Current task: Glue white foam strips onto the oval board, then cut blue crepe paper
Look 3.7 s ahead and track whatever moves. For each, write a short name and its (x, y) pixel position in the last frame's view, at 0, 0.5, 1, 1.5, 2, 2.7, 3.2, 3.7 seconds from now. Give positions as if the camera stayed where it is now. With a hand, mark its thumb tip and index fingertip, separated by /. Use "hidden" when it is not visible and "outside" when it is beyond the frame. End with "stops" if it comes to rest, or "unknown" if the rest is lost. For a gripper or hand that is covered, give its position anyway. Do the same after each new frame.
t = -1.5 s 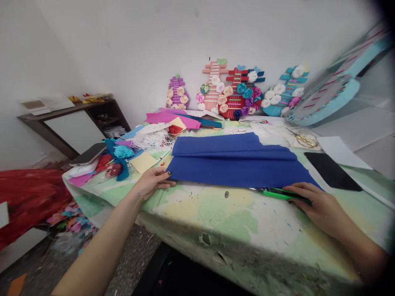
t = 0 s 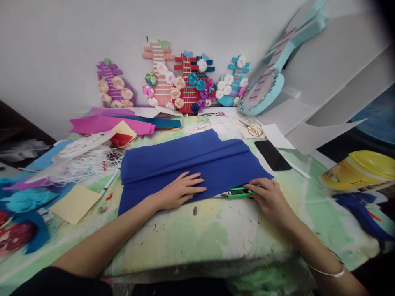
green utility knife: (238, 193) (234, 195) (239, 198) (236, 199) (231, 200) (228, 201) (222, 199) (224, 202)
left hand: (192, 192)/(208, 191) (194, 199)/(209, 194) (194, 201)/(209, 193) (194, 202)/(209, 194) (194, 202)/(208, 194) (194, 202)/(207, 193) (192, 192)/(207, 190) (193, 193)/(206, 189)
right hand: (254, 191)/(244, 187) (250, 194)/(239, 189) (255, 199)/(245, 194) (252, 199)/(241, 194) (247, 200)/(236, 194) (244, 202)/(234, 196) (237, 199)/(227, 194) (239, 201)/(228, 197)

